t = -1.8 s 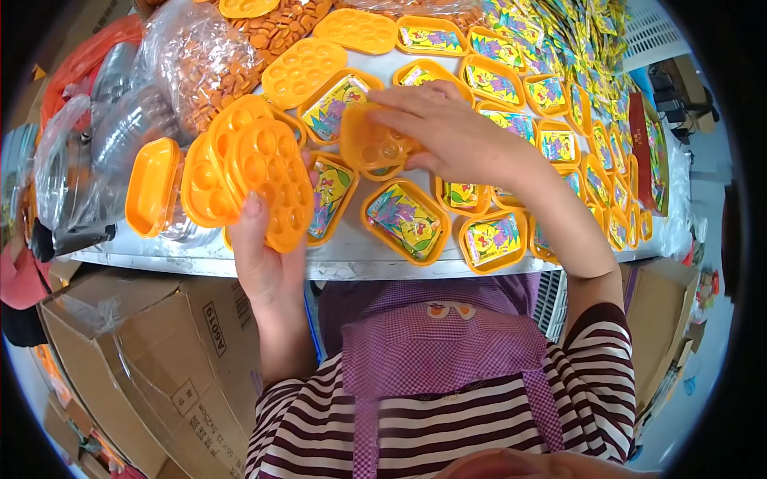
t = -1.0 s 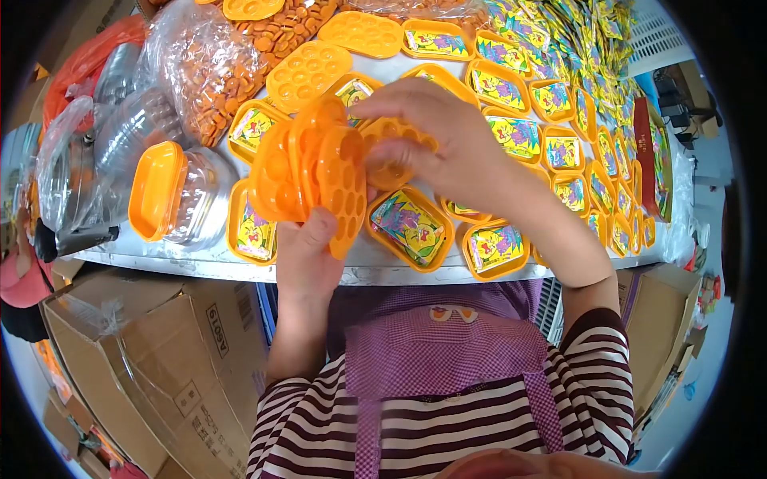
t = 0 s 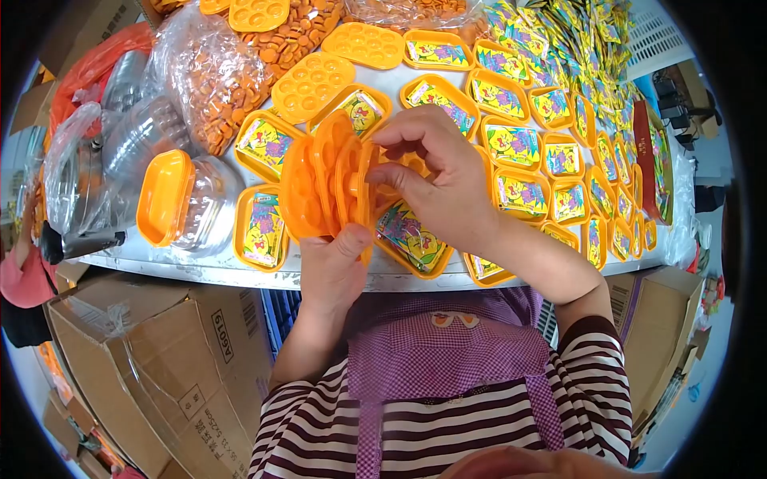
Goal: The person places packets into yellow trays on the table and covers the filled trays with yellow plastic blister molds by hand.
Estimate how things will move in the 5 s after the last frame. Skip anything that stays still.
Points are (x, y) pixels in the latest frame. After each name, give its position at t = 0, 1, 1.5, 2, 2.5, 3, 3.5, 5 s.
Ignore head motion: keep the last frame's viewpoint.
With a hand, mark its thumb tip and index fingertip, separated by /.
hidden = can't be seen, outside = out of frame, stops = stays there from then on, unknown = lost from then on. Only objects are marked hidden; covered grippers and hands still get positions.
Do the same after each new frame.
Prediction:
stack of yellow blister molds: (321, 180) (314, 181) (325, 189) (340, 191) (268, 192) (240, 202) (241, 202) (255, 199)
yellow blister mold: (363, 192) (368, 201) (379, 207) (387, 212) (410, 99) (344, 117) stops
yellow blister mold: hidden hidden hidden hidden (291, 214) (260, 218) (261, 218) (276, 215)
left hand: (357, 230)/(331, 155) (326, 217)/(337, 157) (364, 218)/(339, 162) (350, 223)/(371, 176) (240, 212)/(270, 160) (200, 228)/(234, 165) (203, 227)/(237, 165) (213, 228)/(248, 163)
right hand: (380, 170)/(382, 141) (384, 166)/(397, 153) (395, 194)/(411, 167) (410, 188)/(419, 191) (443, 65)/(448, 46) (362, 83)/(364, 62) (356, 126)/(350, 89) (361, 123)/(353, 89)

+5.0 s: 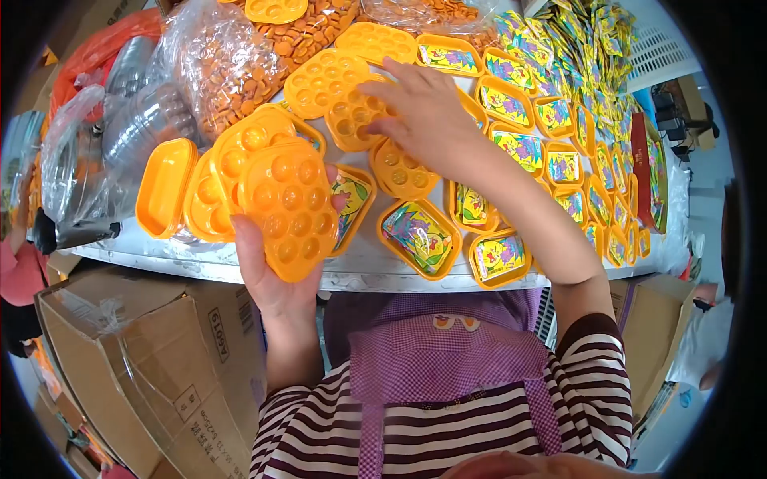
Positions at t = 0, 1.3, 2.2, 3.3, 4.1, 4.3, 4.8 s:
stack of yellow blister molds: (268, 192) (320, 171) (354, 170) (359, 151) (390, 174) stops
yellow blister mold: (289, 210) (483, 89) (450, 102) stops
yellow blister mold: hidden (352, 189) (386, 189) (454, 135) (437, 186) (437, 188) (432, 196)
left hand: (224, 219)/(262, 154) (301, 192)/(325, 143) (343, 190)/(358, 142) (344, 166)/(378, 131) (422, 221)/(415, 149) (423, 222)/(413, 152) (404, 202)/(403, 156)
right hand: (376, 122)/(370, 87) (520, 89)/(521, 87) (470, 124)/(473, 94) (497, 112)/(504, 113) (458, 168)/(465, 150) (457, 171)/(464, 152) (444, 185)/(459, 162)

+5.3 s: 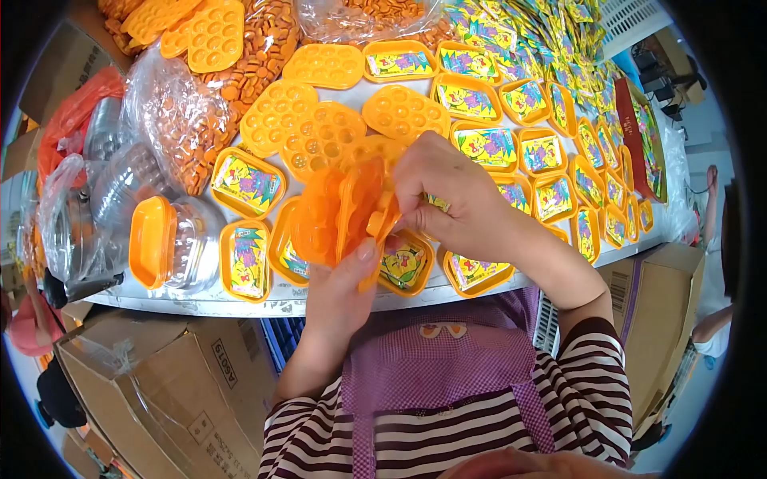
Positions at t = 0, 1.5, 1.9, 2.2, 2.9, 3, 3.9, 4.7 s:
stack of yellow blister molds: (336, 216) (331, 188) (352, 188) (334, 189) (367, 189) (380, 190) (412, 214) (391, 225)
yellow blister mold: (381, 225) (401, 60) stops
yellow blister mold: hidden (373, 215) (392, 222) (477, 84) (469, 98) stops
yellow blister mold: hidden hidden hidden (373, 186) (409, 185) (420, 186) (472, 233) (481, 243)
left hand: (358, 238)/(364, 193) (332, 220)/(364, 169) (334, 214)/(382, 167) (305, 215)/(348, 165) (312, 222)/(373, 160) (320, 206)/(390, 160) (436, 245)/(428, 180) (415, 253)/(398, 200)
right hand: (402, 218)/(417, 207) (396, 180)/(391, 154) (431, 166)/(420, 151) (513, 83)/(510, 79) (494, 95)/(499, 85) (485, 104)/(487, 91) (472, 197)/(476, 185) (461, 207)/(473, 194)

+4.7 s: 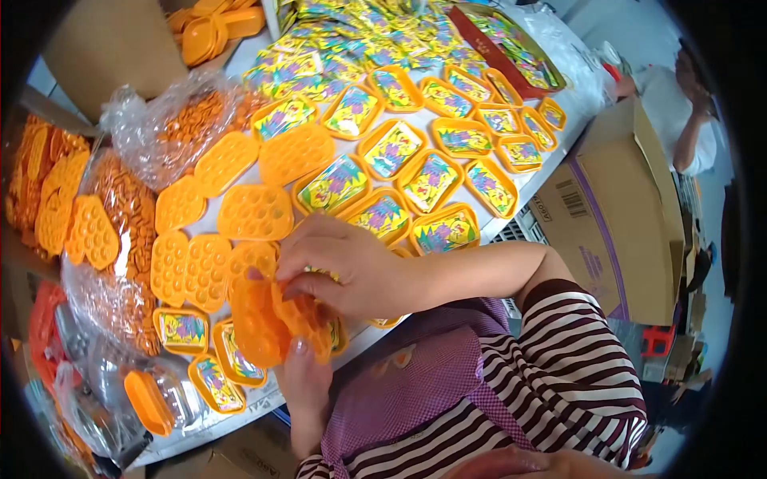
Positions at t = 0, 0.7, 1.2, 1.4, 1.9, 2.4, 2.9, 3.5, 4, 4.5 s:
stack of yellow blister molds: (270, 321) (272, 321) (278, 312) (277, 317) (285, 312) (250, 313) (259, 310) (253, 292) stops
yellow blister mold: (306, 321) (314, 333) (316, 325) (310, 334) (320, 327) (286, 90) (280, 115) stops
yellow blister mold: hidden hidden hidden hidden hidden (273, 317) (284, 313) (306, 299) (360, 87) (347, 98)
left hand: (292, 337)/(273, 293) (279, 340)/(278, 297) (300, 334)/(293, 289) (293, 338)/(289, 285) (308, 340)/(303, 285) (236, 328)/(246, 263) (256, 327)/(258, 261) (269, 315)/(291, 262) (248, 300)/(272, 253) (257, 300)/(272, 248)
right hand: (297, 286)/(288, 278) (296, 305)/(293, 301) (309, 300)/(297, 295) (310, 302)/(300, 302) (326, 313)/(315, 307) (308, 64)/(319, 67) (282, 98)/(295, 92) (302, 272)/(287, 252) (379, 61)/(385, 63) (343, 91)/(338, 87)

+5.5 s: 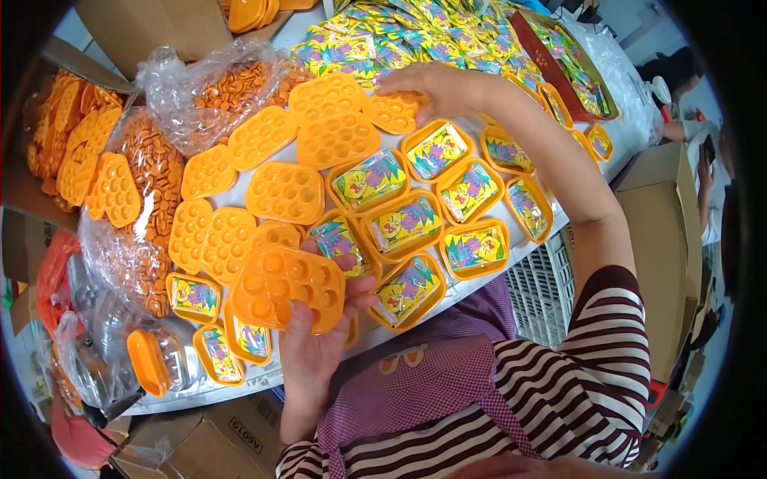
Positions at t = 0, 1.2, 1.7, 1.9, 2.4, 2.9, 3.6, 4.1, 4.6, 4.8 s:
stack of yellow blister molds: (288, 287) (380, 299) (417, 315) (425, 313) (430, 269) (353, 251) (366, 250) (376, 252) (399, 256) (402, 262)
yellow blister mold: (295, 287) (392, 304) (433, 324) (439, 322) (456, 284) (482, 62) (468, 81) (447, 85) stops
left hand: (292, 303)/(311, 245) (374, 329)/(374, 265) (392, 352)/(400, 276) (412, 341)/(408, 274) (428, 308)/(418, 239) (334, 272)/(365, 226) (354, 276)/(373, 226) (369, 281)/(388, 224) (357, 270)/(411, 226) (377, 283)/(413, 230)
right hand: (421, 118)/(381, 89) (390, 268)/(375, 243) (441, 298)/(443, 269) (449, 297)/(457, 270) (474, 261)/(488, 252) (502, 76)/(501, 57) (479, 98)/(470, 96) (445, 91)/(451, 72) (423, 205)/(410, 165) (420, 232)/(412, 203)

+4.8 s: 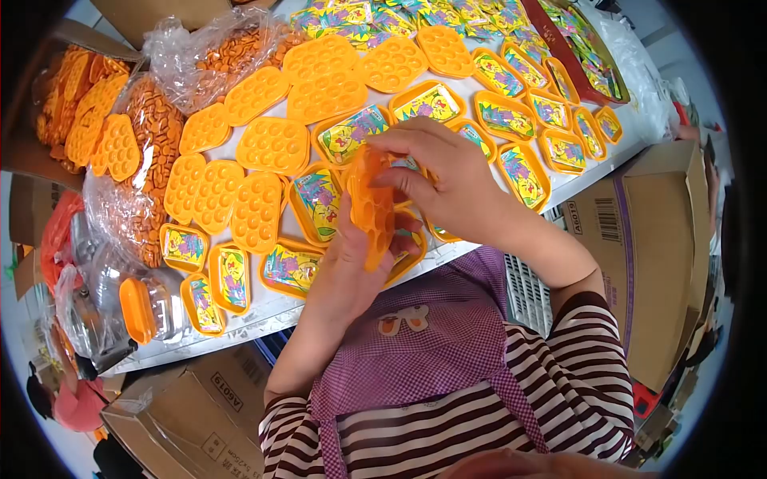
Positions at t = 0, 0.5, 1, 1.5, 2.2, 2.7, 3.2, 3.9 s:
stack of yellow blister molds: (368, 206) (375, 220) (380, 228) (346, 198) (344, 204) (358, 206) (407, 214) (527, 66)
yellow blister mold: (376, 208) (385, 222) (396, 226) (443, 152) (496, 73) (491, 68) (498, 72) (498, 72)
left hand: (334, 221)/(386, 178) (357, 240)/(374, 174) (366, 248)/(388, 184) (351, 195)/(361, 159) (347, 197)/(377, 163) (359, 200)/(388, 165) (383, 198)/(440, 178) (380, 213)/(407, 167)
right hand: (387, 176)/(378, 145) (387, 195)/(396, 170) (410, 207)/(429, 183) (488, 130)/(507, 129) (522, 72)/(532, 67) (495, 75)/(504, 61) (460, 156)/(450, 137) (547, 74)/(556, 64)

